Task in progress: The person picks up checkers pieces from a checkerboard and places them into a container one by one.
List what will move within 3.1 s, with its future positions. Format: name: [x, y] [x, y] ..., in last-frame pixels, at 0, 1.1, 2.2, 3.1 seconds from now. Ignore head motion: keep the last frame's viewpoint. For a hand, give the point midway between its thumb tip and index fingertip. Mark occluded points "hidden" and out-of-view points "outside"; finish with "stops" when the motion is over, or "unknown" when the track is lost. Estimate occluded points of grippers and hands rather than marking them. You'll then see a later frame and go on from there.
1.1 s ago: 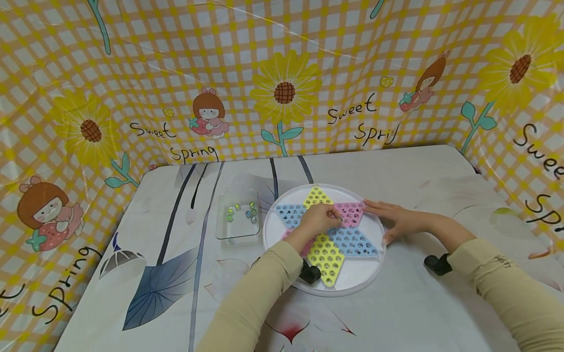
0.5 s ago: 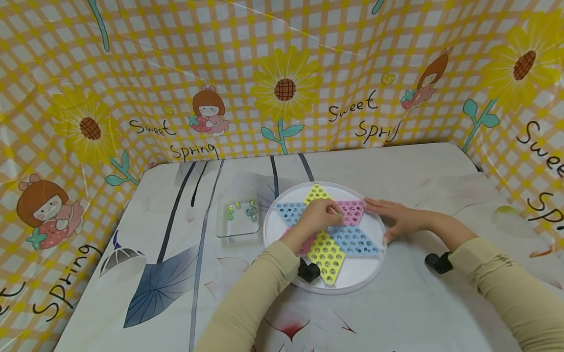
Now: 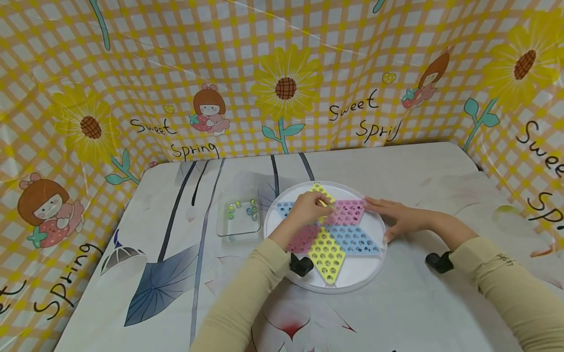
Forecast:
small glass marble: [331, 205] [288, 198] [245, 199] hidden
left hand: [346, 207] [305, 199] [263, 198] [250, 204]

